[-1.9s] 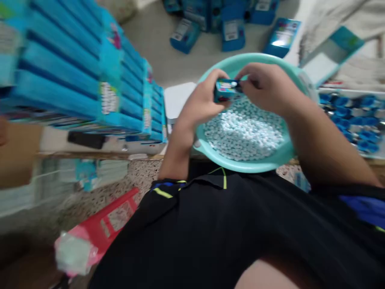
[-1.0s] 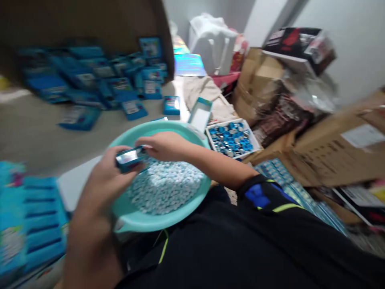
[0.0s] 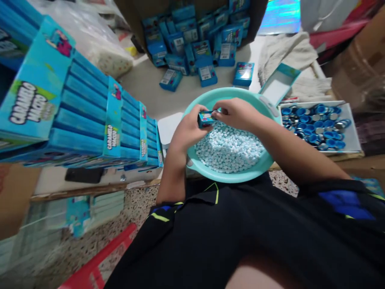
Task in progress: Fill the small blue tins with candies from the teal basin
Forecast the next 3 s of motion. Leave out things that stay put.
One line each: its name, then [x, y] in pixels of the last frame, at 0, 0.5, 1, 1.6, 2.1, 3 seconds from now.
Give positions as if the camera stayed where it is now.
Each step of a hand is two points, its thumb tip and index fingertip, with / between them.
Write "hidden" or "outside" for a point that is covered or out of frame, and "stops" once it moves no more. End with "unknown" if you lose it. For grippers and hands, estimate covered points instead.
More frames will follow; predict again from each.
right hand: [213, 115]/[213, 117] [218, 114]/[212, 115] [219, 113]/[214, 112] [221, 109]/[216, 107] [217, 111]/[212, 111] [216, 112]/[210, 114]

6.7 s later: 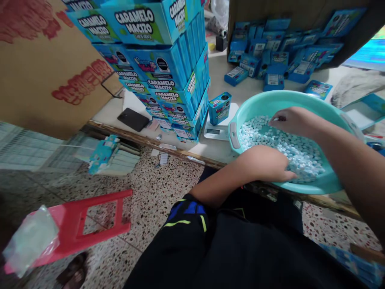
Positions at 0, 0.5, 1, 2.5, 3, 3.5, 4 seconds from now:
small blue candy tin: [220, 108] [220, 108] [227, 107] [256, 118] stops
left hand: [298, 177]/[275, 175] [297, 175]/[279, 172] [248, 105]/[248, 96] [267, 122]/[269, 107] stops
right hand: [270, 123]/[271, 126] [246, 134]/[249, 128] unknown

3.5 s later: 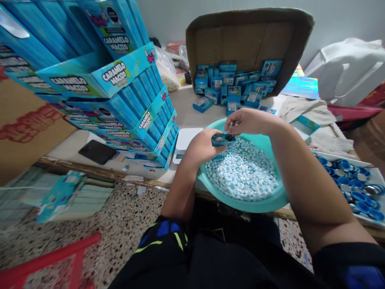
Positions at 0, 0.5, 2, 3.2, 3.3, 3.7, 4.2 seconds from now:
right hand: [227, 133]/[226, 134] [231, 138]/[228, 136] [236, 139]/[227, 140] [235, 139]/[227, 138] [235, 138]/[227, 138] [236, 138]/[228, 137] [232, 139]/[224, 138]

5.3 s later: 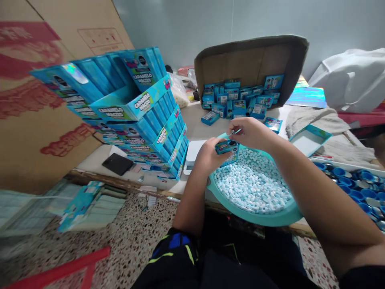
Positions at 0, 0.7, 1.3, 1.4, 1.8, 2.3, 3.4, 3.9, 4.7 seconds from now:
right hand: [232, 138]/[230, 138] [229, 142]/[228, 144] [229, 143]/[229, 145] [230, 141]/[230, 143] [230, 144]/[231, 145] [232, 144]/[230, 146] [231, 146]/[227, 145] [229, 139]/[229, 142] [230, 134]/[225, 136]

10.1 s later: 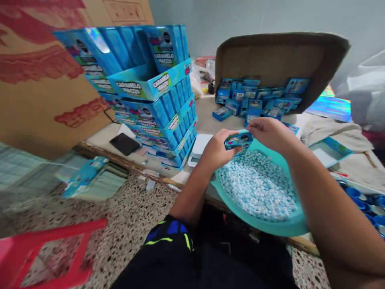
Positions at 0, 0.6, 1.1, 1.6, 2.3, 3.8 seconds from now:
small blue candy tin: [238, 143] [209, 131] [206, 141] [206, 141] [206, 141] [217, 112]
left hand: [239, 148]/[240, 133] [212, 135]/[209, 127] [261, 190]/[256, 189] [255, 205]/[250, 201] [255, 202]/[253, 195] [218, 119]/[213, 101]
right hand: [249, 129]/[247, 133] [224, 172]/[226, 168] unknown

